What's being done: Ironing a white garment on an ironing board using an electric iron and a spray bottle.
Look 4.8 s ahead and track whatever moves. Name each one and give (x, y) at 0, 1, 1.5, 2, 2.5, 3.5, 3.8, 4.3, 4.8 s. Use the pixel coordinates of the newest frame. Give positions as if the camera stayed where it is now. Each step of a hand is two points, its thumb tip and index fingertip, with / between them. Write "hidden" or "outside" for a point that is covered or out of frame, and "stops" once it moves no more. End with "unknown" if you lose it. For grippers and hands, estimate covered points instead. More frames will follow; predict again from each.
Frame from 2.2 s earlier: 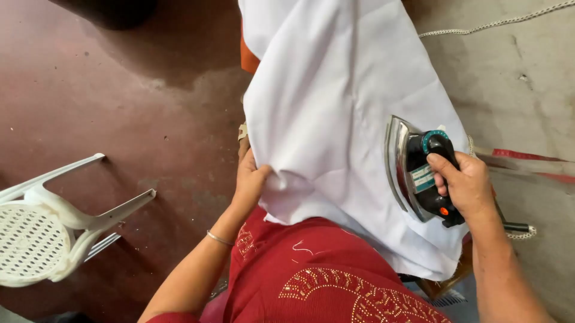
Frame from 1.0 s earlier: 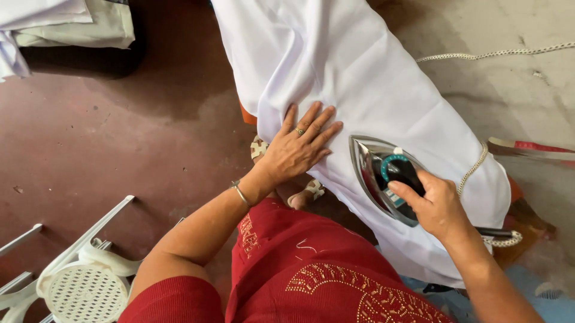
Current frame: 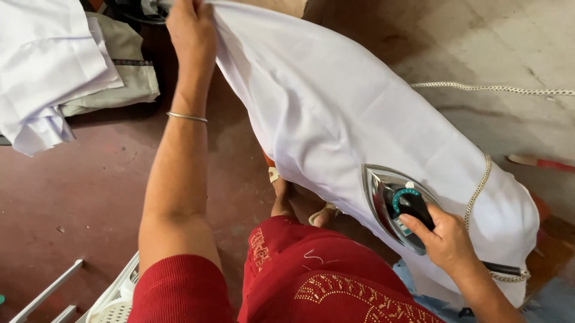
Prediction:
black and chrome electric iron: (402, 208) (318, 125) (360, 169) (335, 112) (335, 133) (416, 211) (378, 176) (441, 170) (507, 205)
white garment: (368, 139) hidden hidden (413, 145) (372, 155) (421, 180) stops
right hand: (406, 217)/(407, 212) (306, 107)/(340, 129) (350, 171)/(374, 188) (325, 139)/(335, 112) (495, 276)/(494, 282) (418, 240)/(439, 210) (375, 168)/(384, 155) (451, 151)/(468, 134) (519, 193)/(526, 176)

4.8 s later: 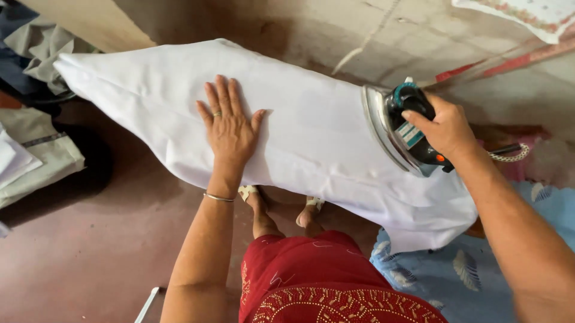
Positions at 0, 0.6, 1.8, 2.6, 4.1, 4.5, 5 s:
black and chrome electric iron: (406, 128) (235, 93) (252, 87) (393, 128) (467, 180) (358, 159) (238, 143)
white garment: (283, 130) (283, 130) (283, 130) (272, 135) (275, 128) (268, 131) (275, 122)
left hand: (265, 110)/(230, 81) (205, 102)/(177, 82) (236, 114)/(203, 91) (230, 118)/(201, 90) (368, 126)/(370, 89) (193, 78)/(154, 55) (162, 66)/(131, 41)
right hand: (407, 113)/(410, 95) (222, 80)/(235, 66) (240, 72)/(255, 56) (394, 121)/(399, 110) (476, 164)/(492, 175) (363, 151)/(367, 147) (229, 133)/(242, 121)

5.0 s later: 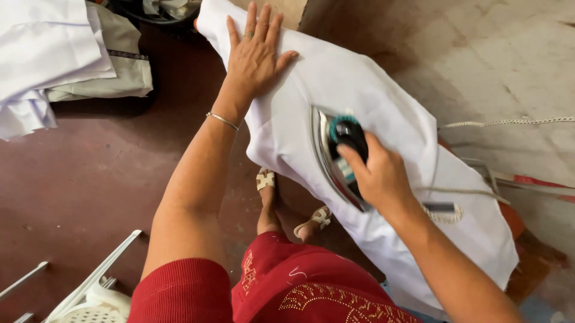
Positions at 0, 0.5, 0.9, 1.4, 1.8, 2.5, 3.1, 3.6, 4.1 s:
black and chrome electric iron: (343, 157) (345, 122) (339, 123) (336, 126) (367, 152) (402, 199) (401, 198) (380, 182) (374, 173)
white garment: (368, 135) (368, 135) (365, 164) (383, 174) (387, 194) (413, 208) (383, 166) stops
left hand: (300, 50)/(280, 12) (334, 112)/(359, 104) (325, 105)/(339, 106) (324, 104)/(333, 103) (355, 142)/(372, 128) (376, 160)/(393, 138) (276, 69)/(277, 61) (275, 66)/(271, 68) (263, 68)/(272, 61)
right hand: (345, 145)/(355, 138) (405, 243)/(406, 230) (454, 286)/(457, 283) (475, 282)/(479, 276) (541, 304)/(550, 298) (415, 198)/(424, 185) (405, 195)/(414, 199) (385, 177)/(394, 181) (376, 167)/(389, 175)

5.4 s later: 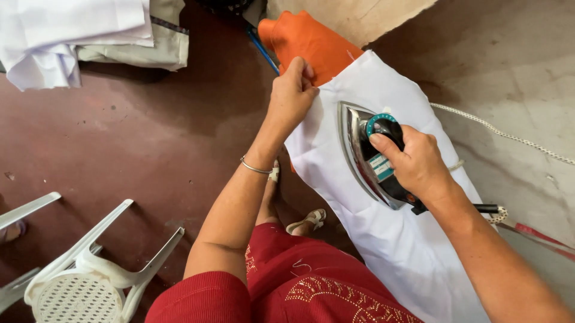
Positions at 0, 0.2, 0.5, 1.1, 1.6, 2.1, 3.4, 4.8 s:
black and chrome electric iron: (377, 155) (373, 147) (380, 162) (364, 130) (376, 143) (376, 147) (370, 136) (369, 139)
white garment: (395, 202) (396, 201) (396, 198) (396, 198) (396, 198) (396, 198) (396, 198) (364, 160)
left hand: (310, 92)/(312, 81) (316, 91)/(330, 86) (327, 96)/(342, 89) (316, 111)/(346, 63) (314, 106)/(341, 63) (319, 110)/(344, 80) (315, 106)/(349, 77) (307, 111)/(298, 112)
right hand: (374, 135)/(395, 157) (372, 123)/(391, 149) (381, 145)/(400, 166) (365, 106)/(383, 127) (378, 130)/(397, 151) (380, 138)/(397, 154) (374, 124)/(394, 144) (367, 96)/(378, 124)

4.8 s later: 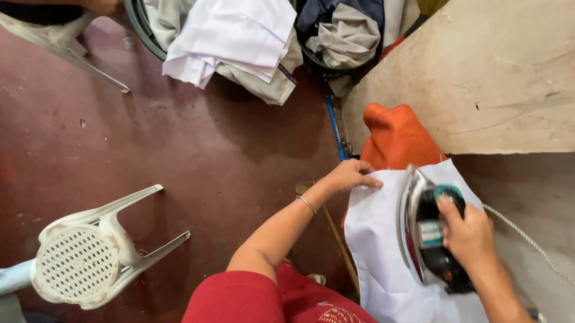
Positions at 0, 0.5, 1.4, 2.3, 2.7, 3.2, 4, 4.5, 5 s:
black and chrome electric iron: (431, 231) (432, 214) (434, 225) outside (439, 272) outside (438, 264) (428, 321) (423, 233)
white garment: (400, 247) (420, 274) (427, 295) (427, 295) (427, 295) (431, 299) (433, 305) (429, 288) (437, 301)
left hand: (382, 185)/(371, 181) (349, 178)/(356, 172) (417, 197)/(431, 192) (419, 230)/(434, 199) (432, 202)/(453, 191) (441, 255)/(445, 210) (386, 161)/(373, 145) (362, 153)/(357, 153) (396, 156)/(403, 145)
right hand: (443, 196)/(443, 222) (442, 184)/(446, 211) (442, 192)/(451, 217) outside (450, 255)/(454, 277) outside (456, 238)/(449, 266) (441, 301)/outside (435, 208)/(437, 237)

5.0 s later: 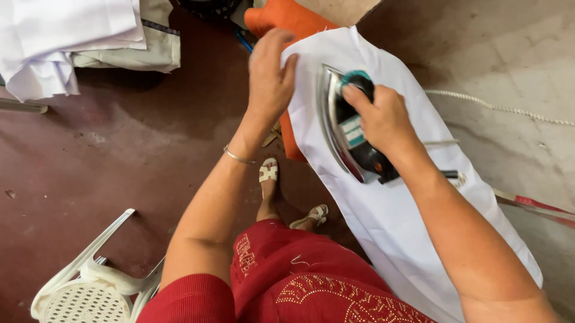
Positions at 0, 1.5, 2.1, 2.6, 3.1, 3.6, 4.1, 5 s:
black and chrome electric iron: (352, 124) (326, 124) (405, 228) (363, 141) (421, 247) (447, 283) (398, 189) (416, 244)
white garment: (404, 175) (404, 175) (404, 175) (404, 175) (404, 175) (414, 184) (406, 172) (406, 172)
left hand: (293, 58)/(294, 41) (227, 80)/(229, 75) (378, 110)/(387, 81) (356, 49)/(366, 37) (424, 161)/(435, 129) (415, 120)/(407, 70) (363, 95)/(368, 60) (361, 129)/(366, 126)
right hand: (350, 92)/(368, 121) (280, 119)/(315, 129) (412, 215)/(414, 233) (356, 110)/(363, 126) (412, 247)/(418, 254) (452, 272)/(452, 287) (395, 169)/(406, 187) (383, 251)/(397, 245)

